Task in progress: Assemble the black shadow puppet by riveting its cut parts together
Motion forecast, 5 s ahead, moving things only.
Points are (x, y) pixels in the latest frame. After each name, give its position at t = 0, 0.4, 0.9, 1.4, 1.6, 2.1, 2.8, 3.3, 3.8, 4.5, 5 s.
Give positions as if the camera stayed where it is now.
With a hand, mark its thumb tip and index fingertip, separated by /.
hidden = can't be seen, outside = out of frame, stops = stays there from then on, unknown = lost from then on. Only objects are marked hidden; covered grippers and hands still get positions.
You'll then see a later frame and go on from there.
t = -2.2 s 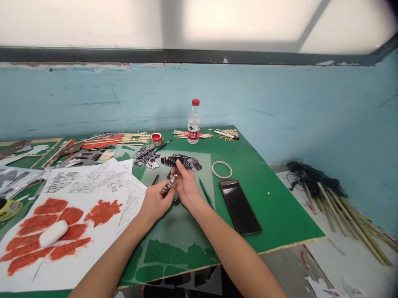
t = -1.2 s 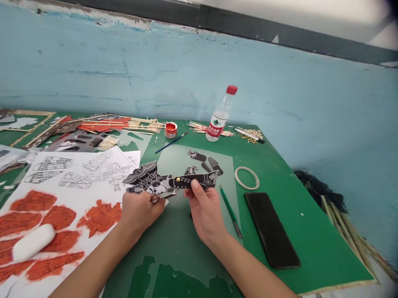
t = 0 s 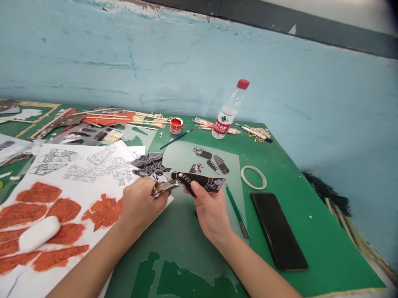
left hand: (159, 185)/(152, 199) (157, 186)/(148, 199) (146, 184)/(139, 196) (146, 184)/(141, 197) (146, 180)/(143, 192) (151, 179)/(150, 189) (150, 175)/(148, 186) (148, 176)/(147, 187) (146, 177)/(148, 188) (144, 179)/(143, 193) (143, 178)/(143, 192)
right hand: (193, 182)/(193, 180) (192, 184)/(193, 182) (185, 185)/(193, 186) (180, 200)/(179, 200) (183, 202)/(179, 194) (178, 194)/(175, 202) (182, 188)/(179, 193) (180, 192)/(176, 193) stops

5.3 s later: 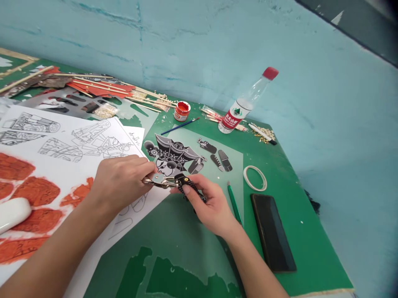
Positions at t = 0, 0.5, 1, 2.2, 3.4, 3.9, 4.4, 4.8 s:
left hand: (142, 166)/(138, 183) (142, 168)/(139, 183) (142, 167)/(138, 184) (142, 169)/(139, 184) (142, 168)/(138, 185) (143, 167)/(140, 183) (147, 168)/(141, 182) (153, 171)/(148, 181)

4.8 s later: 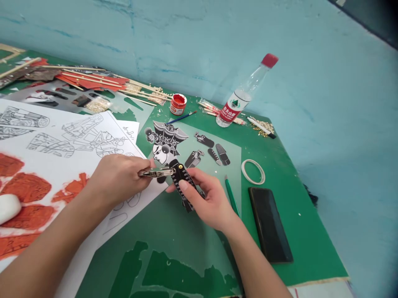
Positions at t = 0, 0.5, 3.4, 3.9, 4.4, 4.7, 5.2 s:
black shadow puppet with white back: (177, 168) (182, 171) (195, 220) (172, 166) (170, 180) (175, 175) (203, 194)
metal punch pliers: (152, 172) (154, 171) (179, 205) (152, 164) (153, 168) (149, 161) (149, 166)
left hand: (147, 166)/(143, 176) (155, 175)/(149, 187) (182, 216)/(184, 226) (147, 165)/(144, 171) (151, 169)/(146, 173) (145, 155)/(140, 164) (140, 168)/(156, 147)
right hand: (180, 181)/(172, 182) (228, 155)/(171, 184) (147, 224)/(149, 207) (197, 165)/(181, 161) (167, 193)/(174, 186) (173, 187)/(180, 180) (192, 180)/(193, 180)

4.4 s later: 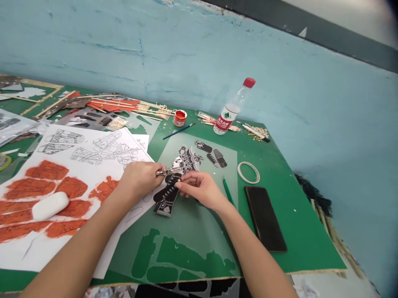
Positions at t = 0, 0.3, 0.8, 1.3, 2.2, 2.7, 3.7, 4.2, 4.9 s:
black shadow puppet with white back: (176, 179) (180, 174) (201, 187) (199, 191) (228, 211) (194, 160) (190, 158) (196, 165) (195, 177)
metal punch pliers: (162, 172) (158, 166) (158, 170) (151, 163) stops
green craft knife: (228, 192) (228, 192) (228, 192) (228, 192) (228, 192) (228, 192) (222, 166) (229, 166) (228, 180)
left hand: (160, 172)/(156, 176) (156, 161)/(152, 168) (152, 171)/(164, 154) (166, 166)/(172, 175) (228, 226)/(221, 212) (201, 166)/(196, 167) (198, 170)/(192, 166) (198, 172)/(191, 166) (201, 177)/(195, 169)
right hand: (174, 187)/(179, 184) (179, 183)/(184, 179) (192, 177)/(193, 177) (197, 175)/(194, 183) (235, 209)/(229, 199) (230, 197)/(231, 196) (199, 164)/(195, 168) (201, 167)/(199, 171) (218, 182)/(214, 179)

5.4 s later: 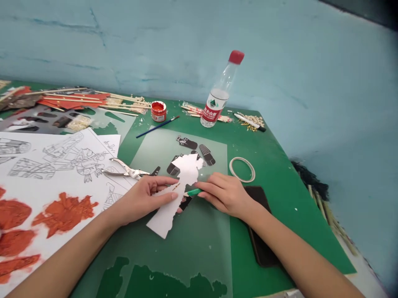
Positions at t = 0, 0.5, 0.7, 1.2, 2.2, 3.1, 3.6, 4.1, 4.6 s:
black shadow puppet with white back: (178, 192) (178, 195) (178, 195) (178, 202) (179, 205) (178, 204) (178, 207) (179, 205) (179, 202)
green craft knife: (196, 191) (193, 193) (194, 194) (196, 199) (196, 201) (197, 200) (197, 202) (203, 203) (202, 210)
left hand: (179, 193)/(182, 183) (179, 198)/(182, 184) (179, 202)/(183, 184) (178, 214)/(184, 190) (181, 207)/(187, 193) (182, 208)/(189, 193) (180, 212)/(187, 198) (182, 206)/(185, 193) (183, 205)/(186, 189)
right hand: (201, 194)/(196, 186) (199, 195)/(196, 188) (200, 196)/(197, 188) (199, 203)/(200, 196) (198, 204)/(200, 197) (198, 203)/(201, 195) (199, 204)/(201, 196) (201, 208)/(207, 196) (208, 206)/(205, 200)

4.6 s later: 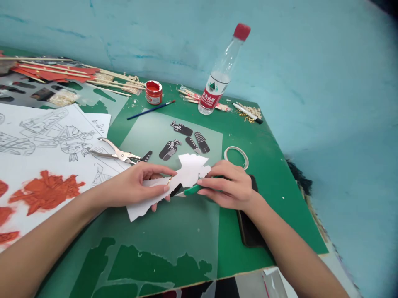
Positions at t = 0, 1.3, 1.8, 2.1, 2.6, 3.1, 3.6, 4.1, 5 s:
black shadow puppet with white back: (171, 185) (168, 194) (168, 193) (168, 193) (169, 191) (168, 192) (170, 185) (173, 179) (169, 189)
green craft knife: (193, 190) (190, 188) (190, 190) (190, 190) (190, 188) (189, 190) (190, 183) (191, 178) (189, 185)
left hand: (175, 187)/(178, 173) (169, 189)/(183, 183) (168, 191)/(184, 184) (168, 191)/(183, 183) (168, 190)/(184, 180) (169, 191)/(184, 183) (169, 184)/(181, 173) (171, 178)/(182, 167) (170, 186)/(182, 176)
right hand: (200, 189)/(197, 183) (194, 191)/(192, 186) (194, 191)/(192, 186) (194, 191)/(192, 186) (195, 190)/(193, 185) (194, 192)/(191, 187) (195, 185)/(195, 180) (197, 179)/(196, 175) (194, 186)/(195, 182)

